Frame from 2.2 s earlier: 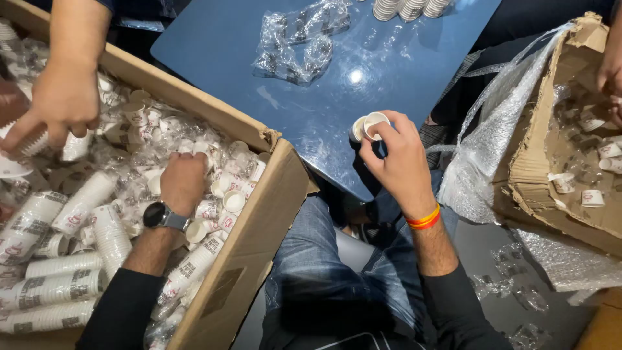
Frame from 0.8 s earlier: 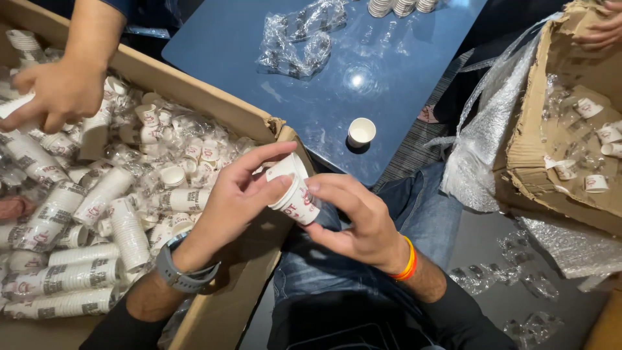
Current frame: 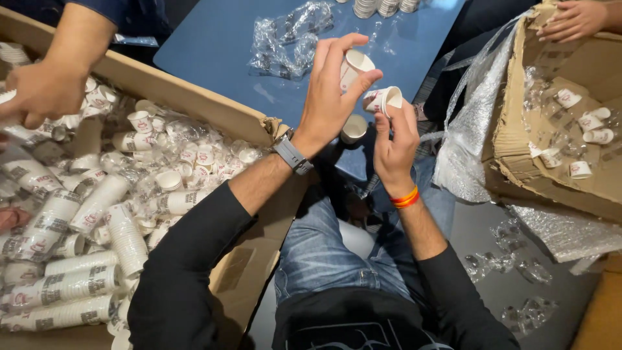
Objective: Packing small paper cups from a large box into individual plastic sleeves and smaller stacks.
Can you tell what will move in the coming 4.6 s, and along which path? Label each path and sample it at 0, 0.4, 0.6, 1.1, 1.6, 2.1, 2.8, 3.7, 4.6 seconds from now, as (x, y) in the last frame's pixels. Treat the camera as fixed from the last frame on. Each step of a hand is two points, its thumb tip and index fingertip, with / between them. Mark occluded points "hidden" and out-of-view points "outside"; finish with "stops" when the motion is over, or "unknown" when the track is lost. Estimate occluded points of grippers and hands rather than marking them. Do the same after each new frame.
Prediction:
few nested paper cups: (355, 70) (370, 62) (365, 61) (373, 79) (368, 87) (369, 87) (365, 109) (353, 113) (353, 113)
small white paper cup: (384, 100) (384, 104) (376, 108) (372, 115) (369, 117) hidden hidden hidden hidden
left hand: (377, 67)/(359, 38) (387, 73)/(379, 53) (382, 67)/(372, 51) (384, 75)/(384, 55) (378, 83)/(378, 66) (379, 91)/(376, 70) (369, 129)/(363, 95) (156, 145)/(142, 120) unknown
right hand: (375, 113)/(377, 104) (372, 113)/(377, 111) (366, 118)/(371, 116) (357, 124)/(367, 111) (356, 122)/(371, 100) (349, 122)/(380, 96) (351, 122)/(377, 92) (343, 123)/(364, 103) (346, 122)/(366, 103)

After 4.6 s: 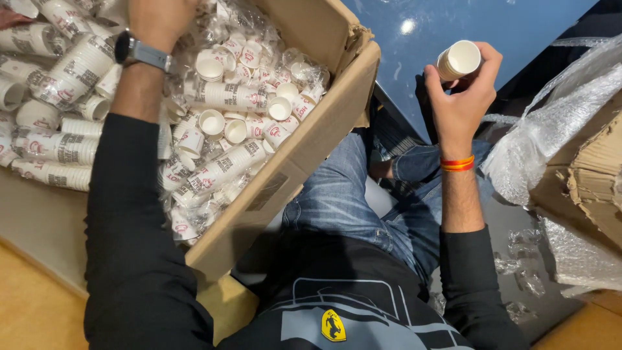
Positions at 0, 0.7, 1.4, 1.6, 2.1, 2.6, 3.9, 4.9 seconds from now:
short stack of printed paper cups: hidden hidden (420, 109) (413, 103) (423, 136) (422, 110) (423, 107) (416, 107)
small white paper cup: hidden hidden hidden (519, 86) (487, 51) (471, 57) hidden hidden
right hand: (431, 70)/(468, 54) (434, 67)/(475, 47) (417, 132)/(446, 103) (486, 100)/(527, 75) (465, 63)/(501, 53) (455, 125)/(499, 81) (460, 83)/(498, 56) (468, 75)/(498, 54)

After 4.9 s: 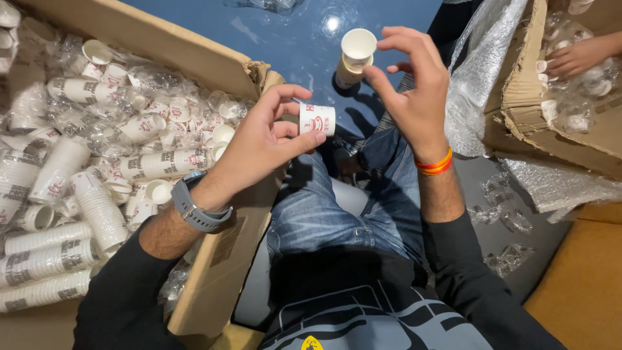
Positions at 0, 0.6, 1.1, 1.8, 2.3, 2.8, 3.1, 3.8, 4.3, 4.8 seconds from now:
short stack of printed paper cups: (317, 120) (314, 138) (376, 39) (360, 51) (360, 51) (360, 51) (360, 51) (360, 51) hidden hidden
few nested paper cups: hidden hidden hidden hidden hidden (125, 51) (256, 103) (413, 33) (380, 42) (367, 45)
left hand: (318, 138)/(310, 96) (320, 149)/(312, 107) (233, 94)/(230, 82) (179, 114)/(179, 96) (212, 127)/(206, 100) (139, 67)/(124, 53) (254, 125)/(243, 111) (231, 100)/(230, 91) (198, 114)/(181, 102) (194, 113)/(181, 89)
right hand: (364, 70)/(381, 45) (317, 168)/(309, 128) (365, 58)/(382, 49) (405, 62)/(406, 52) (394, 68)/(396, 62) (390, 66)/(398, 64) (347, 131)/(367, 108) (403, 55)/(408, 44) (368, 66)/(380, 47) (401, 92)/(421, 68)

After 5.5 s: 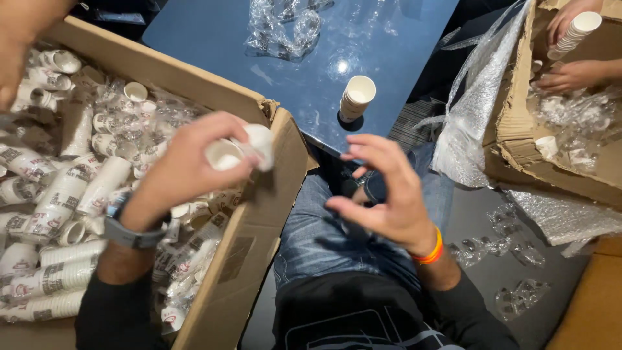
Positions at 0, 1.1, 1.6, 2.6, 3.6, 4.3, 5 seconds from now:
small white paper cup: (257, 146) (364, 77) (366, 85) (349, 104) hidden hidden hidden
small white paper cup: (224, 156) (310, 193) (303, 201) (372, 74) (355, 89) stops
left hand: (251, 160)/(239, 144) (319, 198)/(321, 180) (309, 175)/(320, 186) (204, 110)/(201, 106) (213, 143)/(207, 138) (205, 147)/(205, 143) (189, 142)/(197, 128)
right hand: (335, 195)/(351, 153) (358, 97)/(361, 78) (359, 105)/(362, 89) (373, 97)/(379, 77) (369, 148)/(372, 140) (343, 190)/(347, 180) (352, 183)/(353, 174)

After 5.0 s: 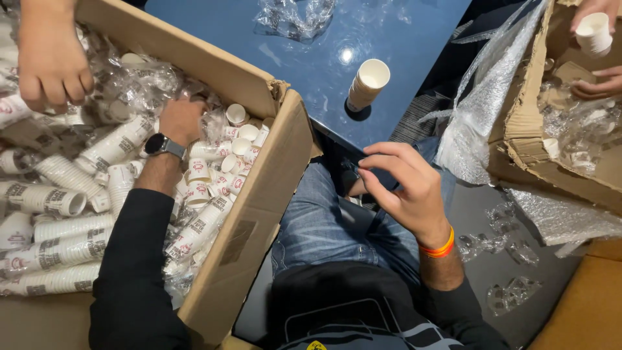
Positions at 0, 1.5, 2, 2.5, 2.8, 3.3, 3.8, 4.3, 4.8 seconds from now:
small white paper cup: hidden (396, 120) (379, 73) (382, 78) hidden hidden hidden hidden hidden
small white paper cup: hidden (333, 123) (341, 132) (368, 111) (394, 72) (381, 76) stops
crumpled clear plastic sleeve: hidden hidden hidden hidden hidden (182, 97) (193, 96) (235, 123) (181, 109)
left hand: (195, 122)/(204, 108) (327, 142)/(324, 100) (335, 145)/(331, 140) (335, 147)/(321, 115) (300, 132)/(294, 117) (200, 130)/(189, 116) (208, 120)/(212, 112) (233, 124)/(227, 122) (160, 90)/(159, 93)
right hand: (364, 172)/(366, 163) (377, 129)/(405, 103) (370, 87)/(394, 56) (360, 140)/(364, 120) (385, 90)/(394, 78) (348, 125)/(415, 79) (347, 125)/(406, 85) (344, 124)/(397, 85) (345, 126)/(394, 88)

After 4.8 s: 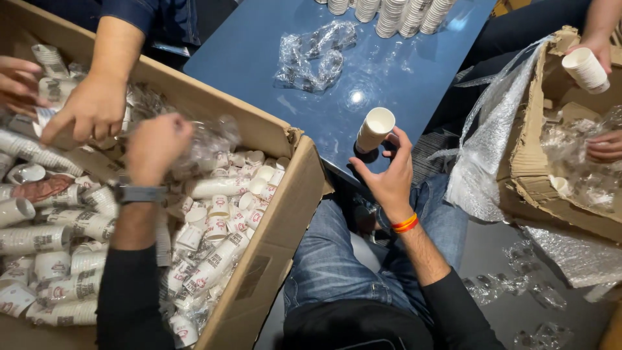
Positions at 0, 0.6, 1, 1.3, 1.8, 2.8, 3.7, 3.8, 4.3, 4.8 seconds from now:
crumpled clear plastic sleeve: (206, 144) (181, 127) (181, 127) (181, 127) hidden hidden hidden hidden hidden hidden
small white paper cup: hidden hidden hidden hidden (222, 105) (395, 99) (381, 118) (380, 120) hidden hidden
small white paper cup: hidden hidden hidden hidden (214, 135) (347, 103) (376, 119) (400, 102) (388, 115) hidden
small white paper cup: hidden hidden hidden hidden hidden (352, 132) (355, 118) (356, 116) (385, 95) (384, 113)
left hand: (189, 127)/(187, 130) (227, 150)/(225, 149) (250, 157)/(241, 153) (255, 164)/(253, 164) (225, 128)/(221, 115) (345, 95)/(352, 83) (377, 114)/(378, 96) (369, 116)/(368, 88) (387, 116)/(398, 94) (395, 143)/(416, 121)
right hand: (352, 160)/(396, 127) (355, 155)/(396, 126) (354, 153)/(395, 126) (357, 153)/(397, 126) (382, 153)/(419, 133) (387, 118)/(400, 106) (379, 132)/(393, 102) (389, 123)/(408, 95) (362, 140)/(389, 103) (360, 142)/(364, 136)

